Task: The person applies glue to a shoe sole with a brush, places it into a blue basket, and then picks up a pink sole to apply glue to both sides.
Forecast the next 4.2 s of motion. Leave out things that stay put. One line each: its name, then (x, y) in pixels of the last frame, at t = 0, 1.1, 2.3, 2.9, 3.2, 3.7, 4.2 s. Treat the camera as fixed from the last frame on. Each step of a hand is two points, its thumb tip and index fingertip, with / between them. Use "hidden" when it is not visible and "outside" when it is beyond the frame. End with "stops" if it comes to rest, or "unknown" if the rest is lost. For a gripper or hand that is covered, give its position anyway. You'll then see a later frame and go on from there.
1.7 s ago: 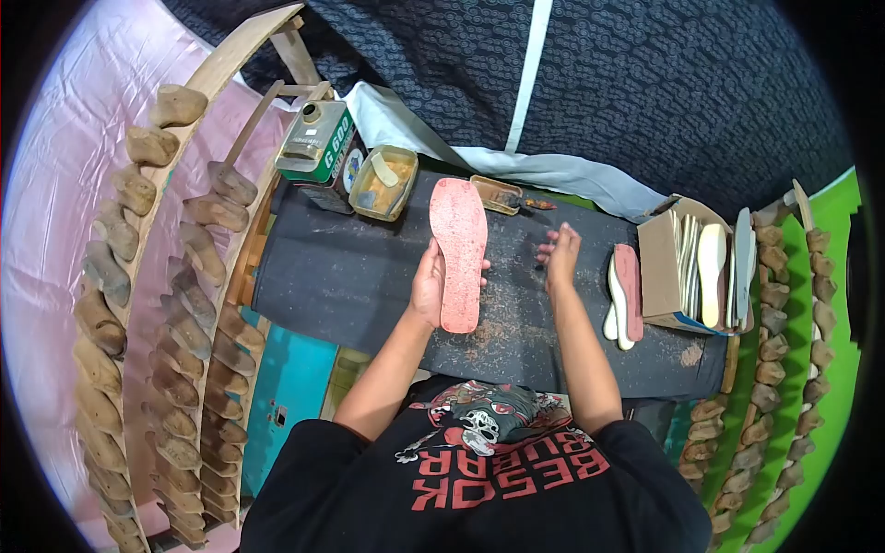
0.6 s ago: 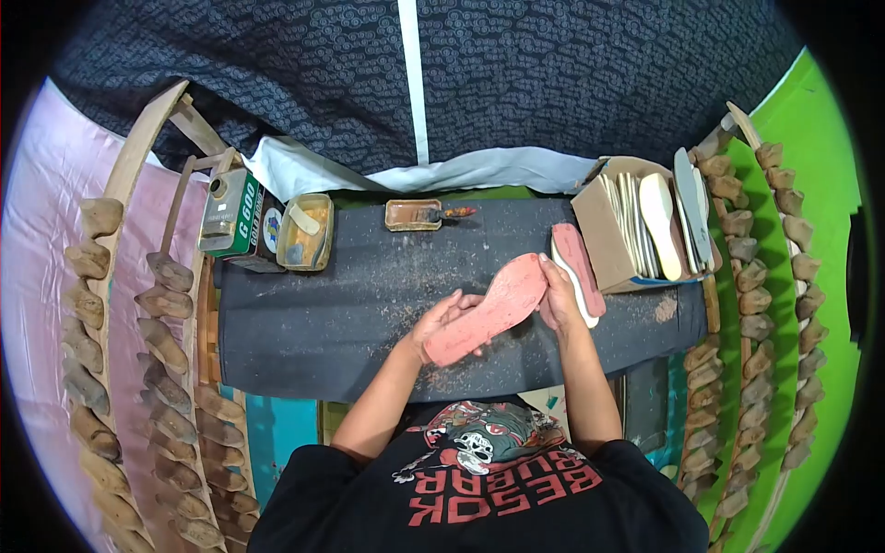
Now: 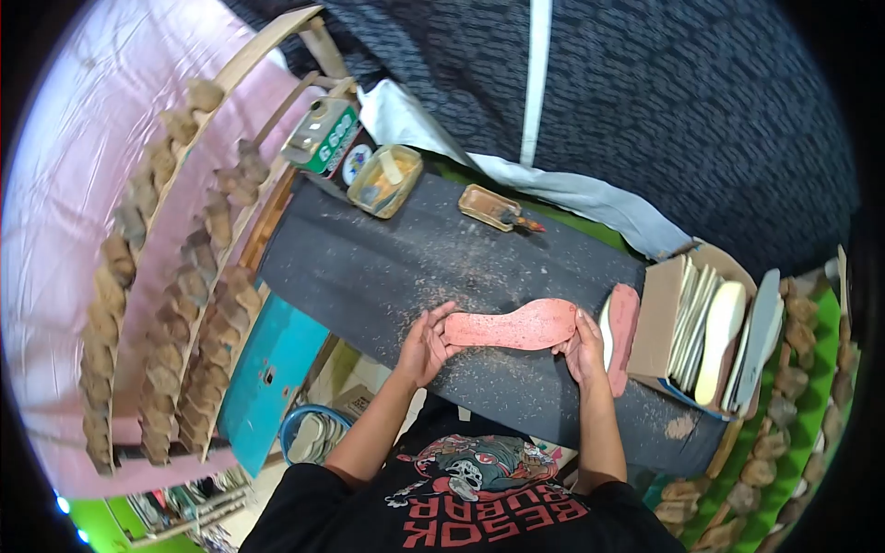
pink shoe sole with pale backing: (512, 328) (292, 439) (292, 479) (287, 447) (297, 441) stops
left hand: (424, 308)/(455, 305) (250, 450)/(259, 437) (269, 497)/(279, 489) (270, 460)/(274, 457) (288, 454)/(285, 452) (302, 460)/(289, 453) (306, 462)/(288, 449)
right hand: (583, 310)/(564, 310) (310, 423)/(310, 428) (291, 470)/(292, 467) (300, 445)/(291, 444) (306, 436)/(297, 435) (317, 444)/(307, 437) (322, 450)/(309, 435)

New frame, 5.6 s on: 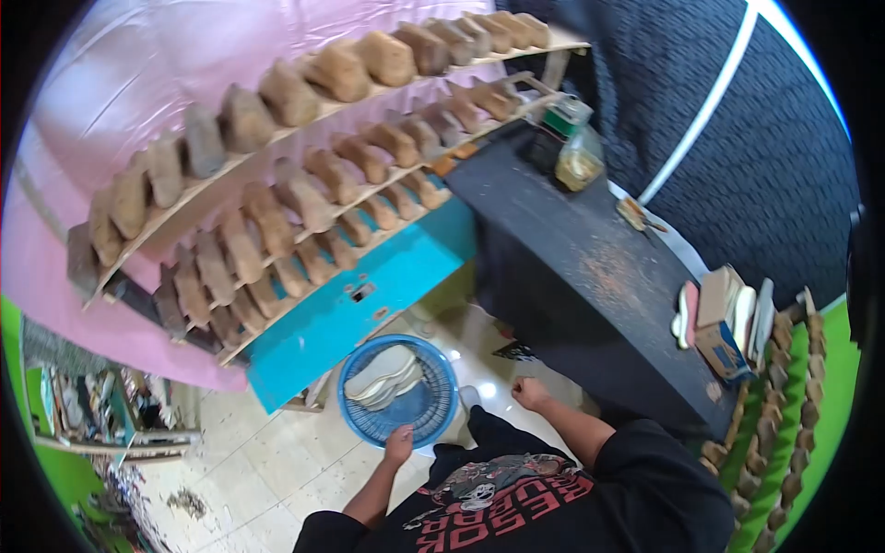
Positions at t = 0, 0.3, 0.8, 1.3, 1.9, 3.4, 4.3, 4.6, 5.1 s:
pink shoe sole: (690, 312) (690, 312) (690, 312) (690, 312) (690, 312) (654, 267) (622, 254) (619, 257) (627, 257)
left hand: (412, 433)/(412, 424) (428, 406)/(433, 401) (546, 369)/(546, 365) (614, 313)/(616, 309) (645, 270)/(648, 273) (656, 249)/(661, 265) (626, 230)/(638, 250) (622, 233)/(635, 253) (630, 232)/(643, 252)
right hand: (514, 393)/(517, 392) (554, 413)/(556, 413) (598, 369)/(595, 368) (643, 318)/(640, 315) (674, 297)/(675, 294) (665, 289)/(669, 287) (654, 208)/(648, 212) (660, 219)/(658, 223) (666, 216)/(663, 217)

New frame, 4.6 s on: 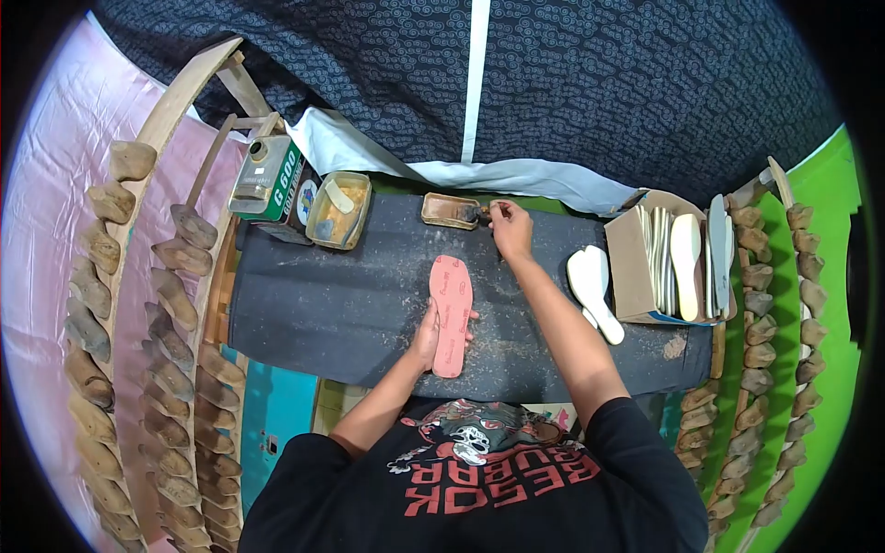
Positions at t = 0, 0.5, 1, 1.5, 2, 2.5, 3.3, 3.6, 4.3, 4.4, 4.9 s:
pink shoe sole: (449, 315) (458, 314) (462, 285) (480, 289) (482, 289) (481, 291) (489, 289) (493, 290) (495, 286) (489, 285) (475, 304)
glue brush with orange handle: (483, 213) (487, 205) (517, 220) (527, 236) (526, 249) (540, 262) (554, 253) (558, 244) (532, 255) (520, 265) (499, 200)
left hand: (430, 297)/(468, 301) (438, 297)/(478, 299) (438, 268)/(476, 263) (462, 272)/(499, 272) (459, 272)/(501, 273) (459, 273)/(502, 275) (464, 272)/(509, 272) (469, 271)/(514, 277) (475, 272)/(512, 279) (468, 271)/(505, 277) (455, 291)/(490, 289)
right hand: (494, 203)/(494, 206) (498, 202)/(495, 200) (552, 217)/(540, 218) (552, 226)/(549, 228) (553, 236)/(551, 237) (568, 248)/(565, 250) (580, 246)/(580, 245) (583, 240)/(583, 238) (553, 248)/(554, 246) (543, 255)/(545, 254) (510, 193)/(511, 197)

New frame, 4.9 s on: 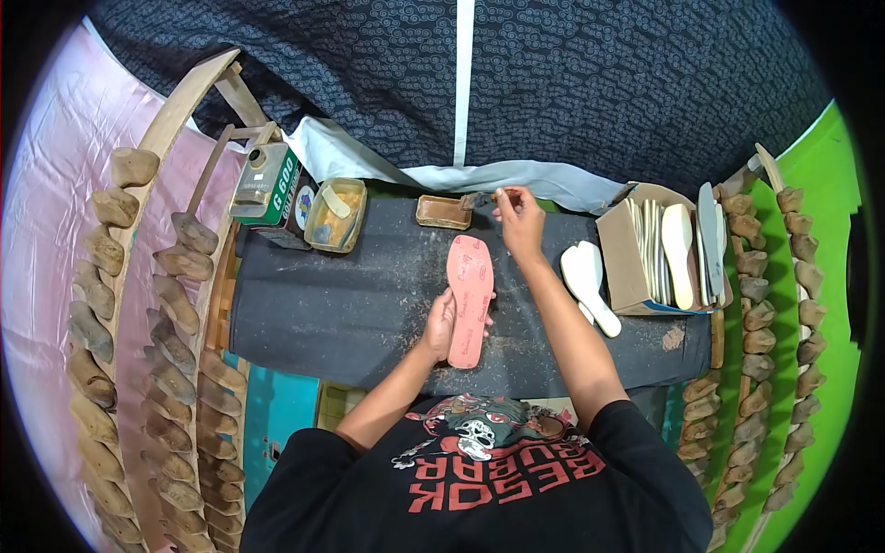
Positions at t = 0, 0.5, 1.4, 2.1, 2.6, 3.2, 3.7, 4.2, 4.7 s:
pink shoe sole: (470, 300) (449, 289) (477, 273) (473, 272) (474, 272) (472, 273) (482, 273) stops
glue brush with orange handle: (489, 198) (483, 202) (507, 237) (496, 256) (502, 260) (532, 239) (532, 227) (527, 237) (522, 247)
left hand: (450, 287)/(484, 284) (427, 278)/(460, 269) (456, 259)/(492, 255) (452, 260)/(486, 259) (453, 260)/(487, 259) (450, 257)/(488, 256) (459, 259)/(496, 262) stops
right hand: (499, 190)/(501, 194) (486, 197)/(491, 201) (527, 224)/(525, 226) (515, 238)/(517, 235) (520, 242)/(522, 242) (554, 227)/(559, 226) (558, 223)/(562, 222) (534, 234)/(542, 228) (532, 242)/(538, 236)

